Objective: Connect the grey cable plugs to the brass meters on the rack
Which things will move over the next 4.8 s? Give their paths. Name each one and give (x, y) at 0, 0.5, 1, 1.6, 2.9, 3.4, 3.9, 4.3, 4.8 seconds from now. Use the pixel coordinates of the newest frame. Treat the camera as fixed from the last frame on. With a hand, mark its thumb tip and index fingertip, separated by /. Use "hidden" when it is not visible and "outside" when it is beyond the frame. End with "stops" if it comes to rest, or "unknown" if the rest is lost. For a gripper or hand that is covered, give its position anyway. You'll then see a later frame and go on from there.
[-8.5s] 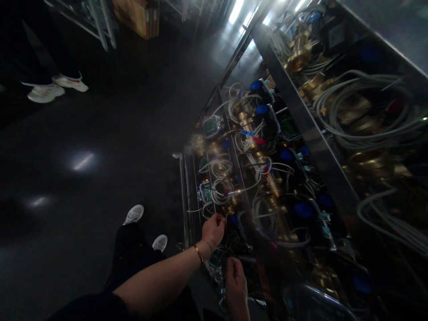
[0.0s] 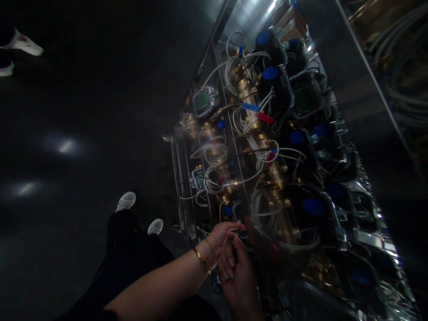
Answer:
thin grey cable with small plug: (234, 234) (235, 234) (234, 232) (227, 226) (222, 213) (237, 205) (234, 211) (231, 230) (233, 243)
right hand: (234, 237)/(226, 240) (233, 237)/(227, 243) (234, 235)/(230, 247) (235, 229)/(230, 230) (236, 222)/(227, 218) (242, 223)/(235, 234) (238, 215)/(231, 214) (238, 227)/(230, 227) (241, 240)/(231, 248)

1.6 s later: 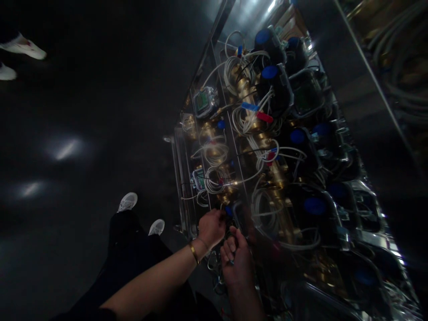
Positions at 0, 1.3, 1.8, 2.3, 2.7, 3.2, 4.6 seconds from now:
thin grey cable with small plug: (227, 226) (223, 213) (237, 205) (235, 211) (231, 230) (234, 242) (235, 239)
left hand: (223, 219)/(226, 217) (216, 196)/(213, 199) (231, 213)/(236, 208) (232, 206)/(236, 205) (232, 227)/(234, 221) (236, 242)/(235, 236) (224, 235)/(228, 238)
right hand: (236, 228)/(230, 230) (236, 221)/(227, 218) (242, 223)/(236, 234) (239, 214)/(232, 214) (238, 227)/(230, 227) (242, 240)/(232, 247) (246, 239)/(234, 258)

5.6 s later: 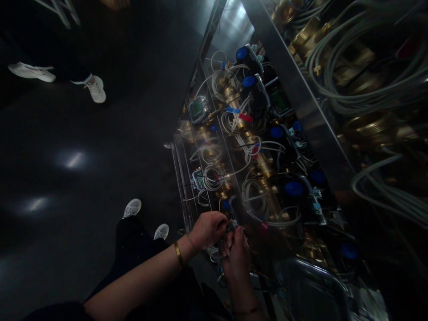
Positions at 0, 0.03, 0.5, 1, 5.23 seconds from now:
thin grey cable with small plug: (232, 226) (232, 226) (231, 224) (228, 221) (232, 209)
left hand: (223, 225)/(225, 228) (223, 225)/(225, 228) (224, 225)/(227, 226) (226, 224)/(227, 225) (228, 212)/(232, 212)

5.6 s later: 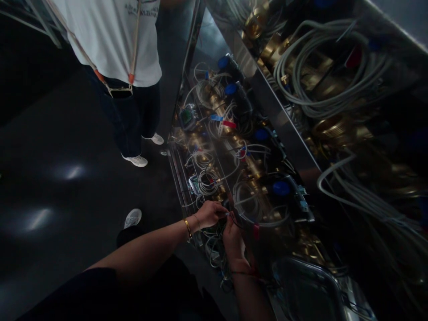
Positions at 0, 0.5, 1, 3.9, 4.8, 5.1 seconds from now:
thin grey cable with small plug: (228, 213) (227, 218) (224, 217) (216, 260) (226, 233) (230, 231)
left hand: (226, 216)/(231, 215) (225, 216)/(222, 223) (222, 215)/(220, 220) (210, 264)/(208, 268) (218, 238)/(220, 232) (223, 230)/(225, 229)
right hand: (228, 217)/(229, 213) (227, 223)/(226, 219) (227, 219)/(221, 227) unknown

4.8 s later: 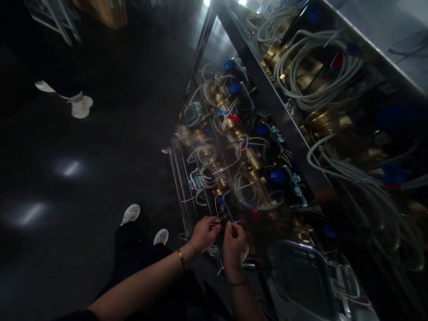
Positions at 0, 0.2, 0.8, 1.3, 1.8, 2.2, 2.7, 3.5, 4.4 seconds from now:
thin grey cable with small plug: (225, 222) (229, 220) (226, 219) (227, 215) (225, 213) (226, 214) (228, 216) (224, 217) (227, 223)
left hand: (218, 226)/(220, 221) (222, 220)/(225, 219) (225, 221)/(226, 220) (227, 217)/(227, 216) (225, 217)/(225, 216) (226, 217)/(224, 217) (227, 218)/(225, 218) (206, 236)/(207, 236) (218, 209)/(219, 209)
right hand: (230, 223)/(229, 226) (232, 223)/(230, 226) (232, 221)/(229, 224) (231, 217)/(229, 222) (229, 216)/(227, 220) (231, 217)/(228, 221) (232, 218)/(229, 221) (230, 214)/(222, 221) (230, 222)/(227, 224)

